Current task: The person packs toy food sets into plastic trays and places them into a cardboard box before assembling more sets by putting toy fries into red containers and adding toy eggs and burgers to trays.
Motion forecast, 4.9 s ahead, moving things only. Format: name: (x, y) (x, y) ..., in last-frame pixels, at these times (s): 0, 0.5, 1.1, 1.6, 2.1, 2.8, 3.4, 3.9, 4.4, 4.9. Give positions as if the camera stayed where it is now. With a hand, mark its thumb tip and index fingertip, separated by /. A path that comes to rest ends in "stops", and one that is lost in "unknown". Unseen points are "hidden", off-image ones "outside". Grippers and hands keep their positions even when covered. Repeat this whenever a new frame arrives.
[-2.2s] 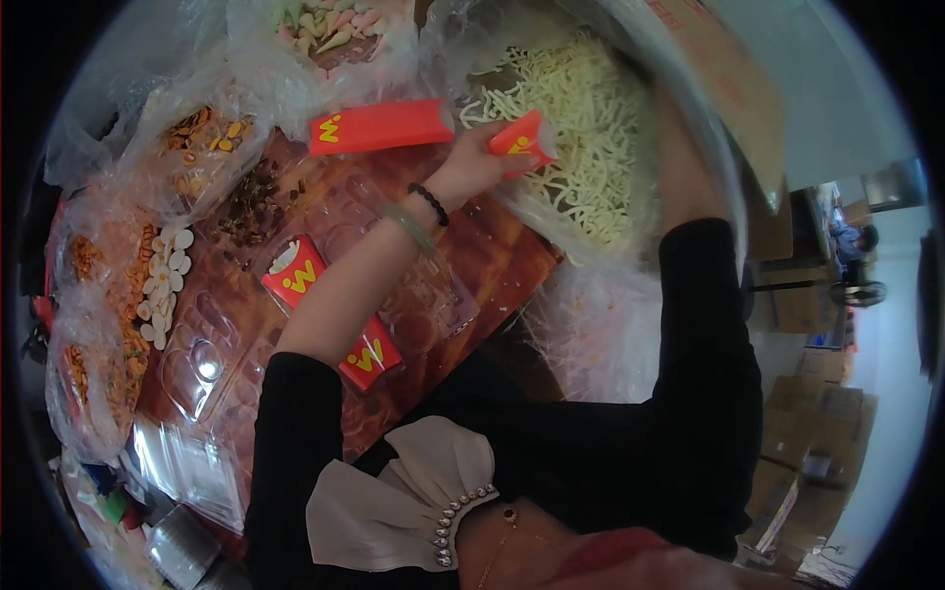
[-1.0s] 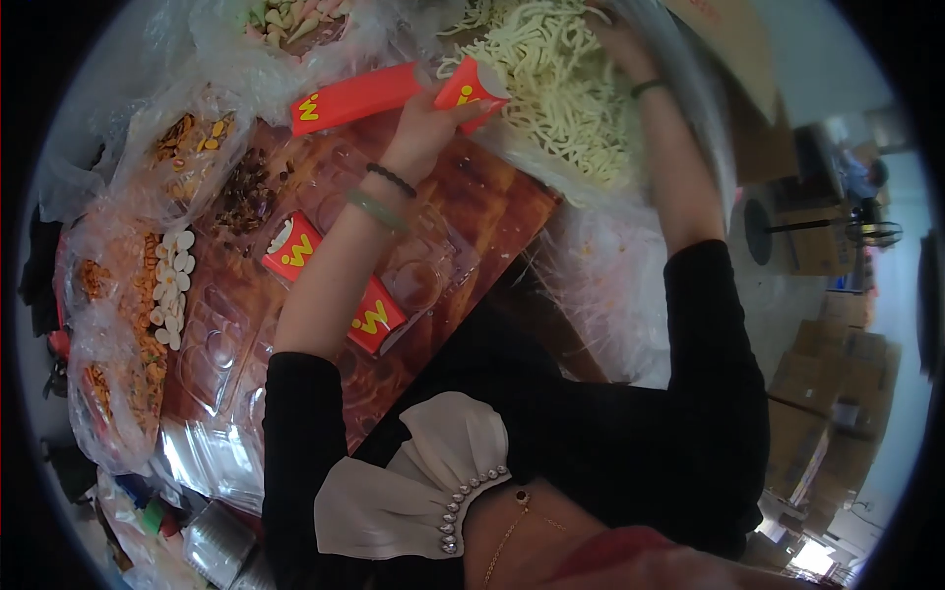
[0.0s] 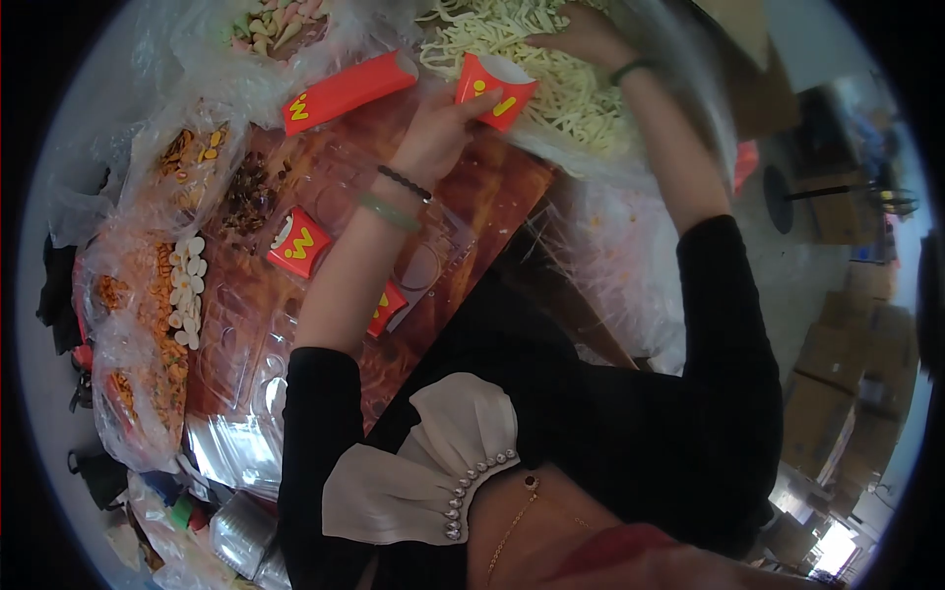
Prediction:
red toy fries carton: (495, 91) (495, 92) (498, 84) (505, 74) (505, 51) (500, 51) (502, 54) (502, 60) (495, 56) (491, 59)
left hand: (495, 88)/(499, 82) (497, 92)/(500, 88) (499, 82)/(502, 77) (511, 71)/(511, 67) (523, 49)/(513, 49) (515, 49)/(507, 41) (514, 56)/(507, 43) (514, 60)/(507, 45) (507, 59)/(500, 42) (501, 59)/(492, 36)

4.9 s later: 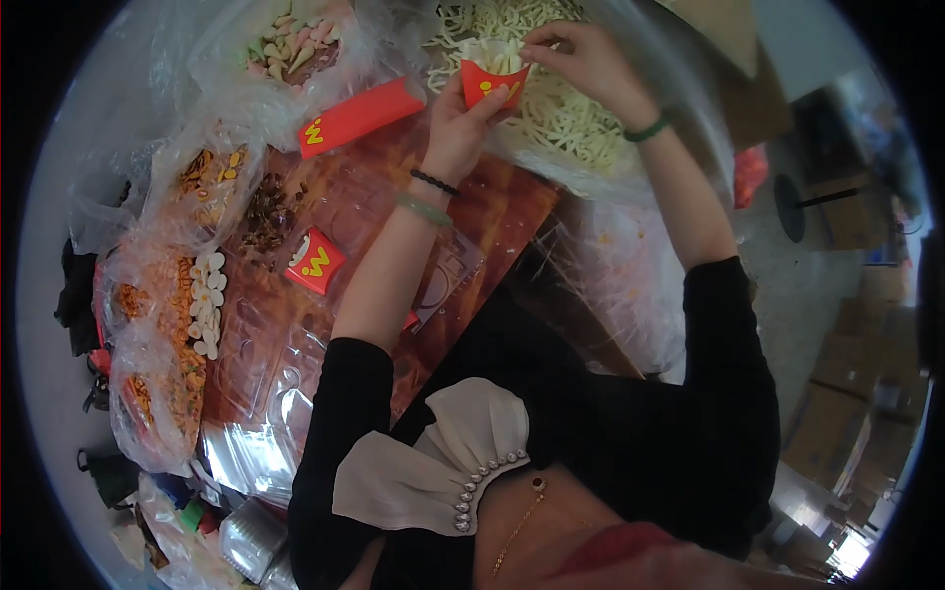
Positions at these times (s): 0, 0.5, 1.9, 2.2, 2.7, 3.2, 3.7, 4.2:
red toy fries carton: (492, 86) (486, 100) (235, 410) (226, 412) (230, 396) (232, 401) (226, 408) (229, 395)
bunch of pale toy fries: (495, 58) (489, 76) hidden (220, 378) (225, 367) (223, 370) (220, 373) hidden
left hand: (501, 86)/(492, 62) (494, 103)/(488, 82) (261, 391)/(208, 393) (258, 391)/(212, 390) (256, 384)/(217, 376) (254, 386)/(216, 385) stops
right hand: (529, 51)/(530, 45) (504, 73)/(489, 58) (231, 373)/(225, 368) (227, 351)/(221, 349) (225, 359)/(220, 362) (224, 373)/(223, 369) (217, 365)/(207, 366) (225, 354)/(220, 360)

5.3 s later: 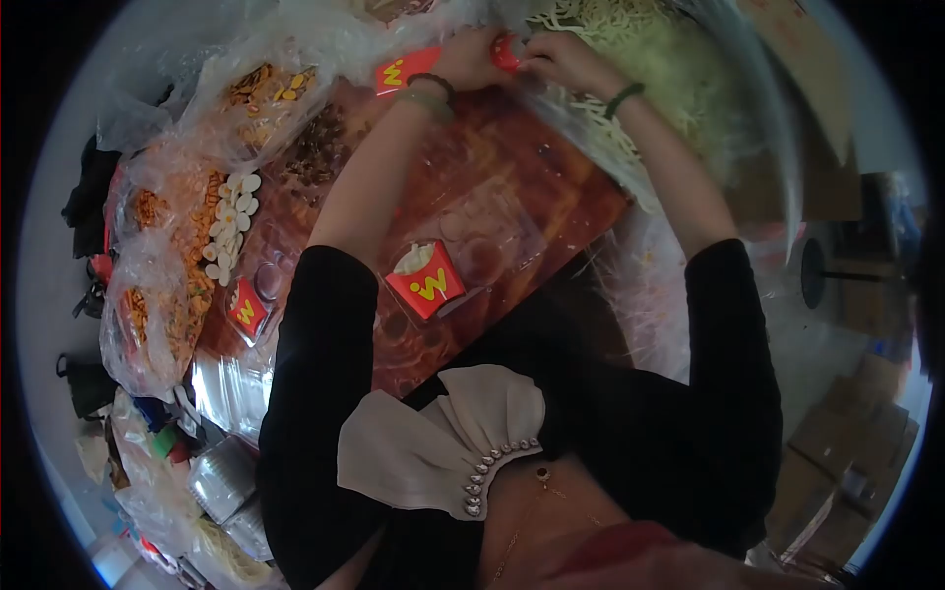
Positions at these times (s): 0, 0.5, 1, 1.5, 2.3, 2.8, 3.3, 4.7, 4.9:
red toy fries carton: (505, 53) (558, 41) (587, 99) (623, 118) (624, 78) (629, 77) (621, 75) (316, 302) (286, 365)
bunch of pale toy fries: hidden hidden hidden hidden (637, 56) (646, 58) (635, 55) (287, 288) (255, 346)
left hand: (515, 86)/(504, 34) (565, 40)/(551, 30) (592, 102)/(584, 93) (628, 116)/(620, 107) (635, 87)/(621, 66) (639, 85)/(627, 60) (627, 80)/(618, 58) (339, 300)/(311, 271) (302, 355)/(273, 334)
right hand: (527, 66)/(529, 61) (655, 108)/(655, 78) (651, 76)/(664, 58) (673, 60)/(684, 49) (638, 40)/(654, 34) (636, 42)/(654, 40) (653, 61)/(663, 67) (321, 292)/(301, 282) (277, 352)/(264, 338)

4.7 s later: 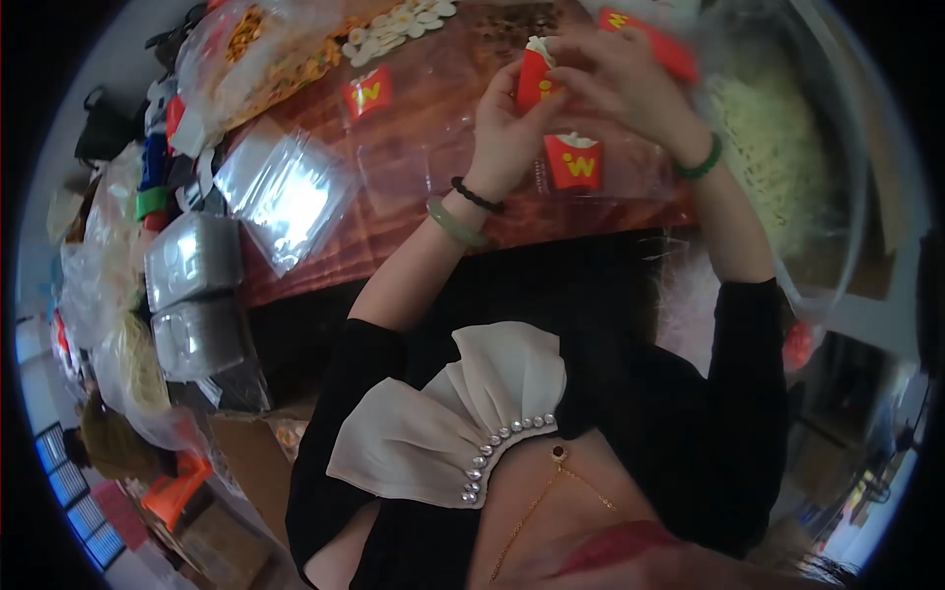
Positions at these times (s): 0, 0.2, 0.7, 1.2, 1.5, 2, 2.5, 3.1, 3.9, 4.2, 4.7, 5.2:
red toy fries carton: (539, 83) (455, 111) (397, 162) (399, 170) stops
bunch of pale toy fries: (542, 49) (445, 73) (389, 133) (390, 150) stops
white toy egg slice: hidden hidden hidden hidden hidden hidden hidden hidden (460, 89) (591, 49) (587, 61) (588, 62)
white toy egg slice: hidden hidden hidden hidden hidden hidden hidden hidden (470, 103) (558, 103) (594, 101) (588, 91)
left hand: (561, 95)/(547, 63) (471, 119)/(450, 88) (420, 178)/(363, 149) (428, 192)/(356, 154) (373, 69)/(351, 47) (395, 22)/(391, 13) (355, 41)/(368, 35) (359, 76)/(377, 74) (450, 92)/(466, 89) (548, 101)/(554, 92) (586, 101)/(583, 91) (582, 92)/(576, 83)
right hand: (566, 73)/(556, 55) (459, 93)/(451, 78) (403, 156)/(396, 146) (402, 135)/(395, 124) (443, 14)/(442, 6) (429, 19)/(428, 10) (424, 25)/(425, 23) (395, 75)/(398, 72) (471, 86)/(468, 83) (576, 56)/(573, 52) (573, 59)/(571, 53) (592, 63)/(591, 56)

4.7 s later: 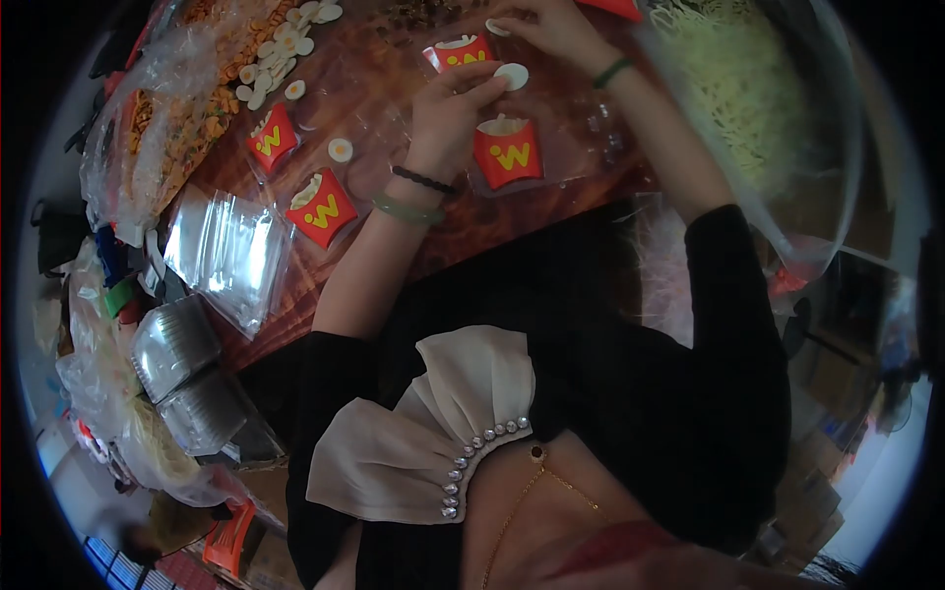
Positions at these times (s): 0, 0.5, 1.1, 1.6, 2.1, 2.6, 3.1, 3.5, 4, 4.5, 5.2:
white toy egg slice: (511, 77) (502, 66) (546, 113) (542, 113) (542, 113) (542, 113) (542, 113) hidden hidden hidden hidden
handful of orange toy burgers: hidden hidden hidden hidden hidden (158, 97) (143, 108) (123, 126) (216, 155) (242, 177) (256, 177)
small orange toy burger: hidden hidden hidden hidden hidden hidden hidden hidden hidden (294, 89) (308, 104)
left hand: (499, 81)/(496, 68) (493, 71)/(486, 60) (550, 192)/(563, 179) (146, 102)/(145, 88) (165, 90)/(164, 93) (166, 98)/(158, 99) (142, 113)/(141, 114) (105, 149)/(88, 154) (185, 157)/(197, 127) (216, 174)/(226, 148) (232, 172)/(250, 148)
right hand: (475, 33)/(473, 26) (502, 29)/(500, 20) (557, 114)/(557, 102) (550, 80)/(539, 61) (511, 87)/(499, 70) (480, 75)/(463, 64) (485, 99)/(472, 89) (425, 125)/(414, 115) (216, 130)/(212, 123) (312, 79)/(309, 71) (314, 107)/(305, 99)

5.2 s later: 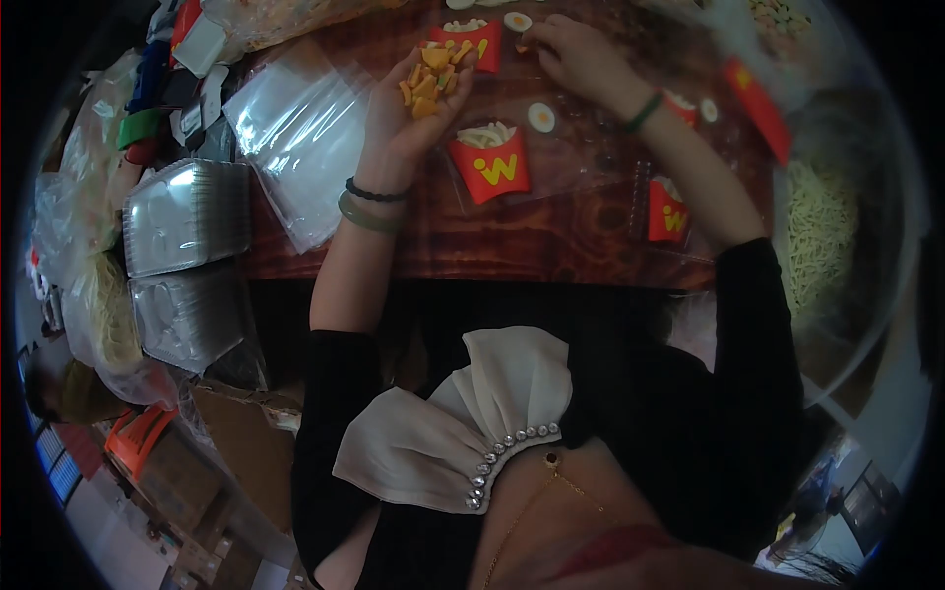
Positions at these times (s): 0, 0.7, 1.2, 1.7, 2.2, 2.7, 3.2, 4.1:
handful of orange toy burgers: (433, 78) (438, 82) (439, 83) (439, 84) (441, 84) (441, 84) (459, 80) (456, 84)
left hand: (410, 53)/(446, 43) (420, 54)/(460, 44) (423, 56)/(459, 50) (425, 57)/(459, 50) (427, 57)/(458, 50) (431, 57)/(460, 52) (449, 54)/(468, 48) (451, 52)/(474, 50)

